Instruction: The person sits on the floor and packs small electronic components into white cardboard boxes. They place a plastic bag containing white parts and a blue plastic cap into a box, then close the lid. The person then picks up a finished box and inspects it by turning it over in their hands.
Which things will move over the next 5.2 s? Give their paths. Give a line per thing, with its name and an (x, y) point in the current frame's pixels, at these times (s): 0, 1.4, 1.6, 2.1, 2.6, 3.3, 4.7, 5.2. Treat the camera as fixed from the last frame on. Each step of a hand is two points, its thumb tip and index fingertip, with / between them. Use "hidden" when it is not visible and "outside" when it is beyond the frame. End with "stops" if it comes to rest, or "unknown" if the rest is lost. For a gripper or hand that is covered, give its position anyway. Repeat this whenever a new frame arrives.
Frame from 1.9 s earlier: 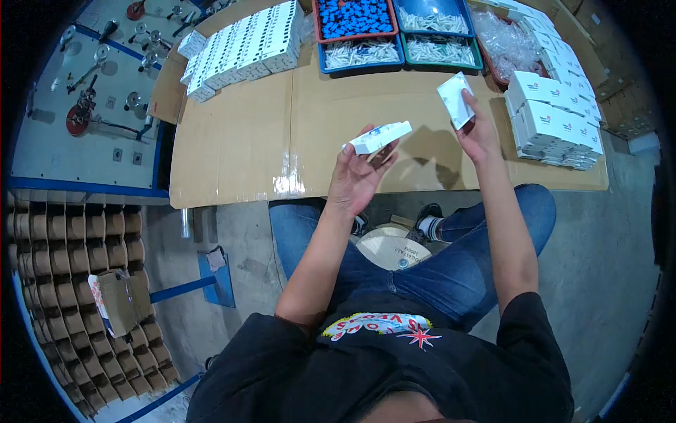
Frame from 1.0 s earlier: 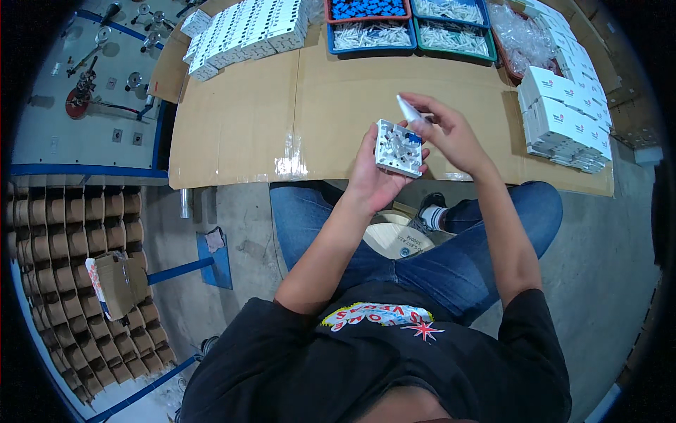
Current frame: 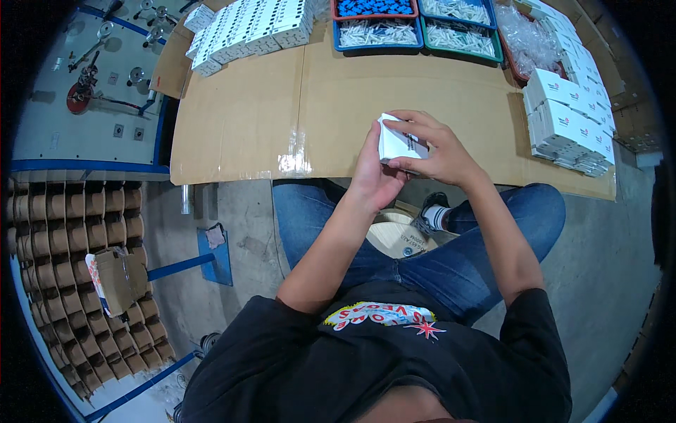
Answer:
white square plastic box base: (400, 150) (393, 142) (391, 140) (386, 133) (395, 134) (398, 139) (403, 131) (399, 136)
white square box lid: (402, 139) (399, 137) (398, 136) (397, 132) (397, 125) (401, 132) (404, 121) (399, 127)
left hand: (374, 122)/(404, 122) (371, 121)/(392, 107) (376, 119)/(387, 104) (385, 120)/(381, 99) (357, 115)/(398, 119) (365, 120)/(408, 125) (380, 139)/(384, 110) (379, 139)/(381, 121)
right hand: (398, 165)/(387, 123) (394, 166)/(381, 123) (396, 167)/(389, 118) (402, 162)/(392, 118) (402, 148)/(394, 120) (402, 151)/(390, 119) (413, 141)/(401, 112) (408, 149)/(397, 120)

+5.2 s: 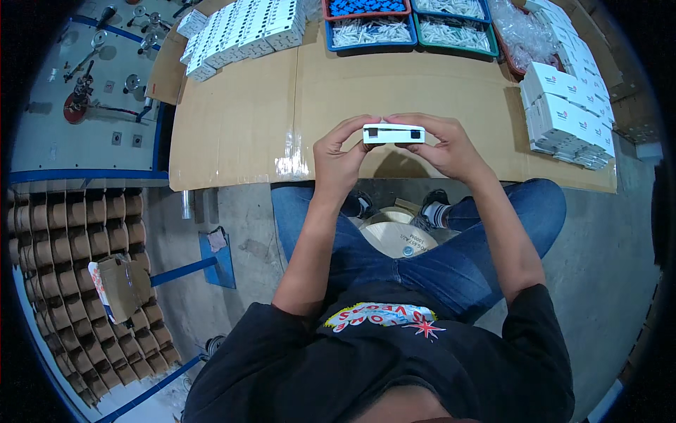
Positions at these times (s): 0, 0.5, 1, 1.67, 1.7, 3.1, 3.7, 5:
white square plastic box base: (394, 136) (395, 134) (389, 130) (382, 131) (382, 131) (380, 121) (388, 119) (236, 5)
white square box lid: (394, 127) (396, 126) (392, 123) (388, 126) (388, 126) (383, 100) hidden hidden
left hand: (374, 140)/(376, 121) (379, 137)/(378, 116) (380, 135)/(376, 112) (398, 141)/(354, 104) (400, 144)/(354, 104) (357, 121)/(372, 121) (369, 127)/(369, 122) (394, 150)/(400, 168)
right hand: (404, 148)/(392, 120) (406, 148)/(393, 118) (402, 145)/(391, 119) (404, 147)/(387, 117) (403, 147)/(385, 117) (393, 141)/(387, 119) (400, 136)/(400, 127) (266, 3)/outside

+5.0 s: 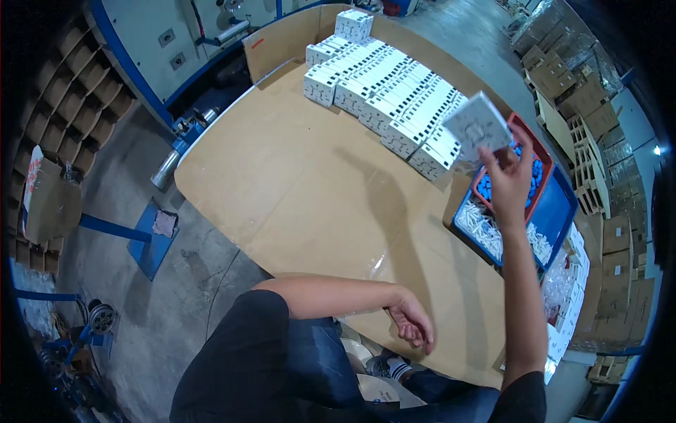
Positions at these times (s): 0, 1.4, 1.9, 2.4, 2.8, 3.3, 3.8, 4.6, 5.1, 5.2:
white square plastic box base: (478, 128) (350, 34) stops
left hand: (433, 342)/(425, 355) (460, 308)/(466, 317) (459, 312)/(465, 322) (454, 319)/(455, 327) (440, 297)/(445, 302) (434, 275)/(443, 277) (429, 320)/(433, 317) (389, 369)/(390, 362) (402, 385)/(398, 375) (401, 385)/(396, 374)
right hand: (483, 150)/(503, 129) (364, 32)/(367, 21) (365, 32)/(373, 17) (467, 230)/(471, 222) (438, 355)/(448, 346) (433, 343)/(447, 330) (428, 348)/(438, 334) (514, 363)/(517, 355) (555, 340)/(562, 341) (550, 338)/(558, 340)

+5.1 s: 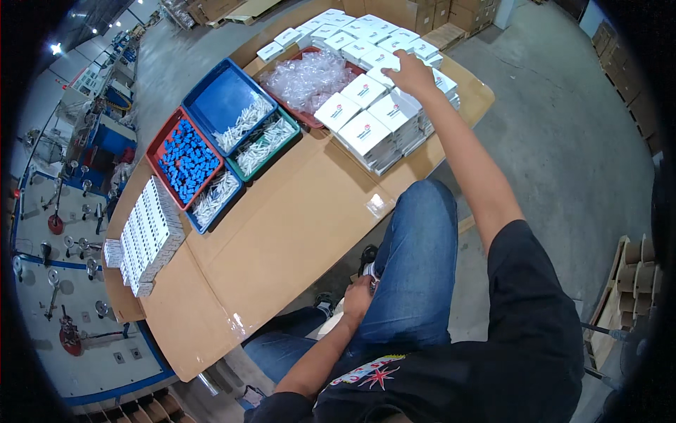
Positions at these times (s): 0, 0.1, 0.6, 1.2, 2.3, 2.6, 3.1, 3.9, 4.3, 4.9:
white square box with logo lid: (410, 76) (408, 72) (396, 48) (157, 246) (237, 322) (236, 315) (238, 310) (238, 310) (240, 309) (246, 298)
left hand: (379, 284)/(372, 281) (379, 284)/(371, 282) (381, 284)/(372, 283) (372, 275)/(373, 268) (253, 280)/(277, 265) (253, 285)/(269, 267) (258, 280)/(272, 268) (261, 280)/(276, 268) (261, 280)/(276, 267) (260, 275)/(267, 264)
right hand: (382, 74)/(396, 56) (382, 80)/(396, 63) (398, 53)/(406, 49) (345, 112)/(347, 87) (277, 308)/(255, 275) (271, 310)/(253, 273) (277, 300)/(259, 269) (282, 296)/(263, 270) (280, 293)/(263, 270) (273, 271)/(266, 259)

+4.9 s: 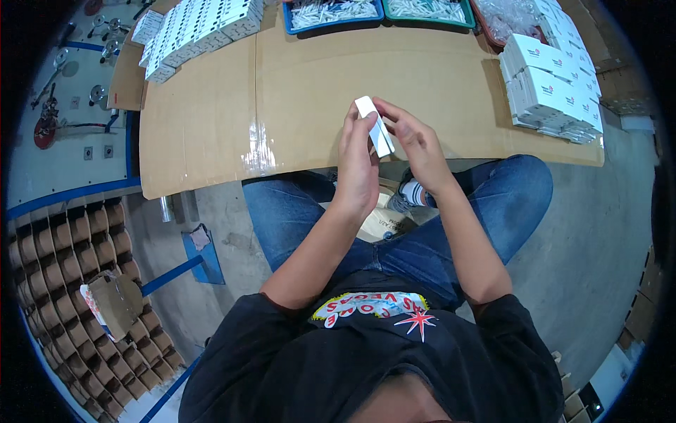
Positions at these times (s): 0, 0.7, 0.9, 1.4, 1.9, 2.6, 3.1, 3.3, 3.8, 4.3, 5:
white square box with logo lid: (375, 127) (386, 121) (383, 114) (385, 116) (383, 116) (396, 127) (368, 113) (369, 113) (366, 121) (377, 125) (385, 128)
left hand: (366, 114)/(375, 108) (399, 122)/(377, 98) (404, 126)/(373, 95) (405, 129)/(366, 94) (406, 131)/(366, 94) (376, 115)/(394, 112) (387, 144)/(352, 92) (389, 146)/(354, 94) (325, 105)/(371, 105) (377, 116)/(366, 102) (367, 110)/(394, 114)
right hand: (395, 120)/(377, 102) (395, 132)/(386, 95) (401, 131)/(386, 96) (410, 133)/(389, 103) (409, 132)/(388, 104) (397, 149)/(394, 97) (392, 154)/(381, 111) (390, 154)/(381, 112) (373, 157)/(373, 114) (384, 136)/(387, 115) (375, 146)/(384, 101)

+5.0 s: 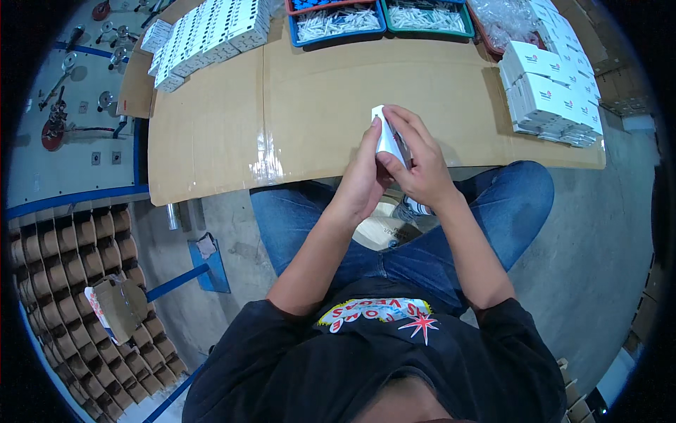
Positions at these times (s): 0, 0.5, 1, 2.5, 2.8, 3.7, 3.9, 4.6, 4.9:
white square box with logo lid: (389, 137) (385, 133) (385, 134) (373, 146) (371, 153) (373, 140) stops
left hand: (371, 121)/(397, 125) (371, 120)/(393, 120) (373, 125)/(394, 124) (332, 111)/(386, 110) (324, 113)/(392, 114) (351, 120)/(385, 120) (352, 121)/(384, 119) (359, 122)/(386, 123) (361, 123)/(387, 125)
right hand: (379, 155)/(387, 112) (380, 152)/(385, 109) (389, 151)/(387, 114) (366, 184)/(366, 129) (355, 194)/(360, 139) (373, 165)/(372, 118) (372, 165)/(371, 117) (386, 156)/(376, 118) (389, 157)/(377, 120)

